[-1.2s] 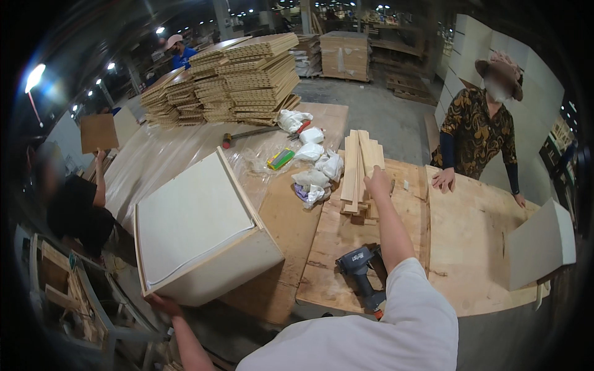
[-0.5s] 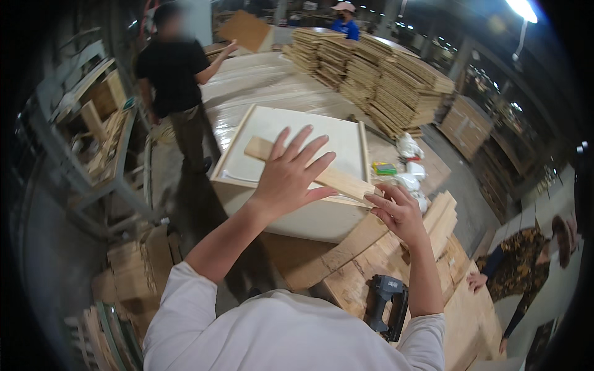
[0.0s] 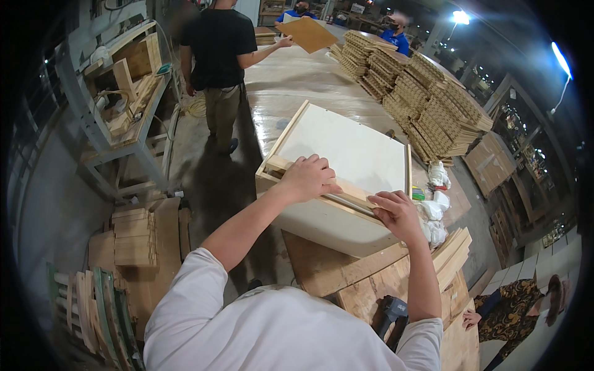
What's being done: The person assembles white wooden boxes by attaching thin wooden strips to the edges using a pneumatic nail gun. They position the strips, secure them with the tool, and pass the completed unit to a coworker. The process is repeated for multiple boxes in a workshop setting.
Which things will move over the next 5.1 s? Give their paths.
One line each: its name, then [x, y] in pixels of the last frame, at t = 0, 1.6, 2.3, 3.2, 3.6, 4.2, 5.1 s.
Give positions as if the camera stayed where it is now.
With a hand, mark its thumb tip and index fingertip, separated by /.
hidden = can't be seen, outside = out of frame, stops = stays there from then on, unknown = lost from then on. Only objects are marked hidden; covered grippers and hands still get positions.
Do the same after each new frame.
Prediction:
thin wooden strip: [336, 185] [319, 172] [324, 171] [323, 170] [322, 168] [323, 168] [327, 172]
gray pneumatic nail gun: [391, 317] [391, 317] [392, 321] [399, 266] [389, 260] [398, 268] [414, 302]
long black nail gun magazine cover: hidden hidden hidden [333, 236] [318, 235] [333, 235] [363, 263]
left hand: [338, 191]/[328, 179] [310, 180]/[315, 159] [352, 217]/[361, 201] [342, 208]/[358, 200] [340, 209]/[357, 201] [344, 209]/[357, 199] [362, 218]/[367, 205]
right hand: [378, 212]/[373, 199] [343, 209]/[344, 192] [370, 332]/[398, 327] [389, 279]/[389, 262] [381, 273]/[379, 258] [389, 278]/[387, 265] [406, 311]/[407, 289]

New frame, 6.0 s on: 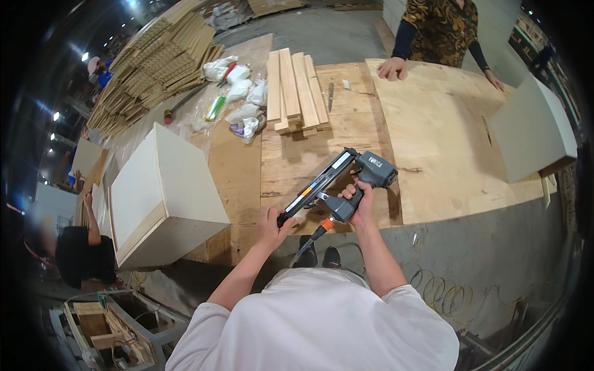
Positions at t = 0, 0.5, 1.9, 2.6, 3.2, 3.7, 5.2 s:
gray pneumatic nail gun: [357, 183] [332, 176] [205, 287] [292, 297] [296, 325] [307, 367] [295, 296]
long black nail gun magazine cover: [299, 202] [299, 214] [303, 272] stops
left hand: [293, 219]/[282, 211] [309, 156]/[313, 167] [217, 296]/[229, 293] [303, 299]/[311, 292] [302, 327]/[305, 318] outside/[311, 370] [274, 301]/[297, 299]
right hand: [359, 182]/[354, 173] [339, 180]/[328, 169] [207, 303]/[213, 303] [299, 305]/[302, 302] [300, 329]/[301, 326] outside/[299, 370] [291, 296]/[293, 297]

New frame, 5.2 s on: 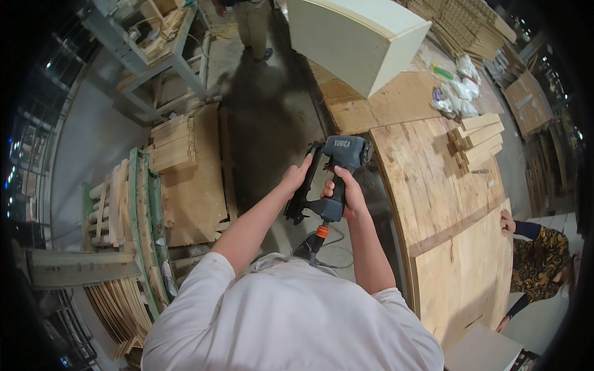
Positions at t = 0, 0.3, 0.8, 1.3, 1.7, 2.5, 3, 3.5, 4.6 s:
gray pneumatic nail gun: [332, 172] [369, 181] [414, 194] [446, 199] [440, 188] stops
long black nail gun magazine cover: [300, 183] [300, 183] [300, 183] [300, 183] [300, 183] [300, 183] [300, 186] [287, 200] [312, 180]
small black latch piece: [288, 215] [288, 215] [288, 215] [288, 215] [288, 215] [293, 222] [295, 226] [293, 221] [338, 131]
left hand: [309, 153]/[312, 177] [295, 154]/[312, 173] [275, 164]/[281, 171] [272, 207]/[272, 211] [269, 209]/[268, 210] [266, 208]/[266, 208] [302, 193]/[305, 192] [287, 210]/[286, 208] [323, 178]/[330, 167]
right hand: [338, 166]/[330, 170] [384, 175]/[371, 176] [431, 194]/[418, 189] [456, 198]/[451, 203] [313, 205]/[314, 201] [287, 220]/[287, 219] [295, 229]/[296, 228] [293, 223]/[294, 225] [338, 131]/[338, 135]

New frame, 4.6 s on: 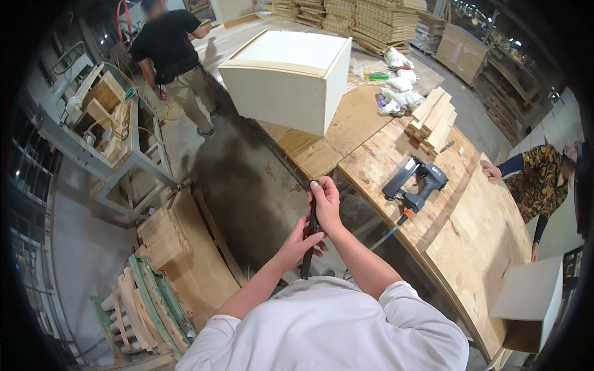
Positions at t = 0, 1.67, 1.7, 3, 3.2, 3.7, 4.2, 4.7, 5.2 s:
long black nail gun magazine cover: [310, 237] [250, 248] [250, 249] [258, 253] [281, 240] [310, 163] [353, 204] stops
small black latch piece: [313, 184] [291, 216] [290, 217] hidden hidden hidden hidden hidden hidden
left hand: [317, 229]/[319, 216] [265, 239]/[271, 242] [265, 240]/[270, 243] [276, 231]/[283, 249] [297, 218]/[309, 229] [319, 135]/[322, 139] [369, 194]/[369, 197] stops
right hand: [313, 183]/[314, 186] [286, 221]/[289, 218] [285, 222]/[288, 219] [292, 242]/[284, 233] [312, 229]/[304, 214] [419, 193]/[419, 195] [420, 193]/[415, 193] [424, 192]/[419, 192] [419, 189]/[415, 190]

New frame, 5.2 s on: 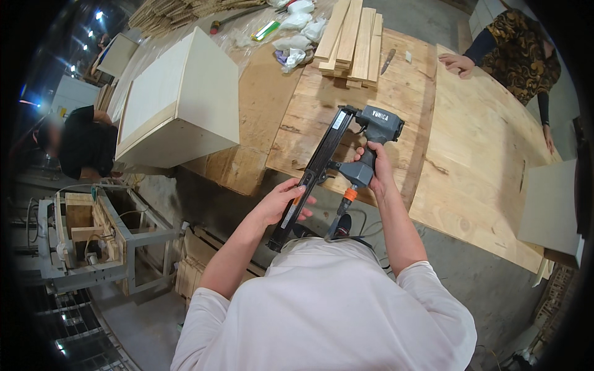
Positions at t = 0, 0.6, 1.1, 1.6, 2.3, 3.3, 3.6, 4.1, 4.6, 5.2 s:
gray pneumatic nail gun: [364, 141] [365, 142] [367, 147] [368, 153] [376, 156] [388, 162] [387, 161] [374, 153] [372, 151] [379, 135]
long black nail gun magazine cover: [291, 211] [287, 219] [291, 219] [293, 226] [298, 229] [306, 227] [306, 224] [301, 208] [314, 174] [345, 149]
left hand: [303, 187]/[308, 188] [298, 195]/[303, 196] [303, 195]/[308, 197] [305, 200]/[310, 203] [311, 204]/[315, 206] [322, 199]/[326, 201] [322, 195]/[326, 199] [287, 195]/[303, 208] [258, 183]/[284, 179] [284, 161]/[291, 164]
right hand: [369, 142]/[364, 145] [369, 144]/[365, 147] [371, 149]/[367, 152] [373, 154]/[369, 157] [381, 157]/[376, 162] [393, 163]/[388, 166] [391, 162]/[386, 165] [380, 151]/[375, 156] [375, 153]/[369, 156] [375, 135]/[370, 139]

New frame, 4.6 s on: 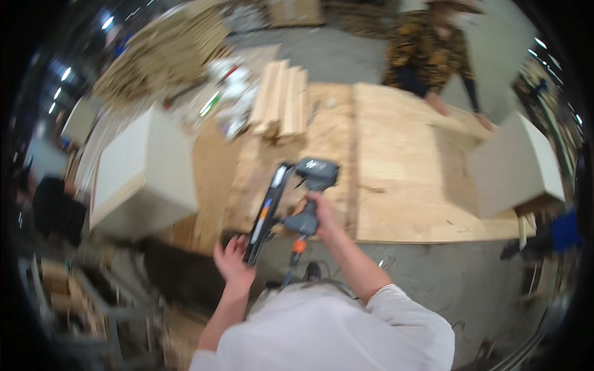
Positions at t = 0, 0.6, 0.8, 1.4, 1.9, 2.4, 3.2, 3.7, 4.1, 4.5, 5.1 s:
thin wooden strip: [116, 198] [116, 198] [116, 198] [116, 198] [116, 198] [116, 198] [111, 206] stops
gray pneumatic nail gun: [304, 193] [305, 177] [318, 162] [332, 175] [327, 176] [322, 177] [324, 175] [327, 177] [325, 175] [211, 182] [183, 194]
long black nail gun magazine cover: [261, 225] [280, 197] hidden hidden hidden hidden hidden hidden hidden [181, 197] [160, 218]
left hand: [216, 243]/[238, 238] [234, 220]/[240, 223] [216, 244]/[225, 244] [174, 249]/[177, 250] [113, 205]/[113, 197] [120, 209]/[124, 206] [144, 206]/[130, 195] [134, 193]/[129, 190] [127, 180]/[129, 188] [124, 182]/[125, 190] [123, 185]/[126, 191]
right hand: [309, 194]/[304, 198] [302, 178]/[300, 183] [308, 164]/[307, 172] [328, 175]/[332, 176] [321, 179]/[332, 175] [315, 182]/[327, 177] [317, 178]/[327, 175] [321, 173]/[328, 171] [321, 184]/[323, 183] [215, 193]/[211, 189] [188, 201]/[180, 199]

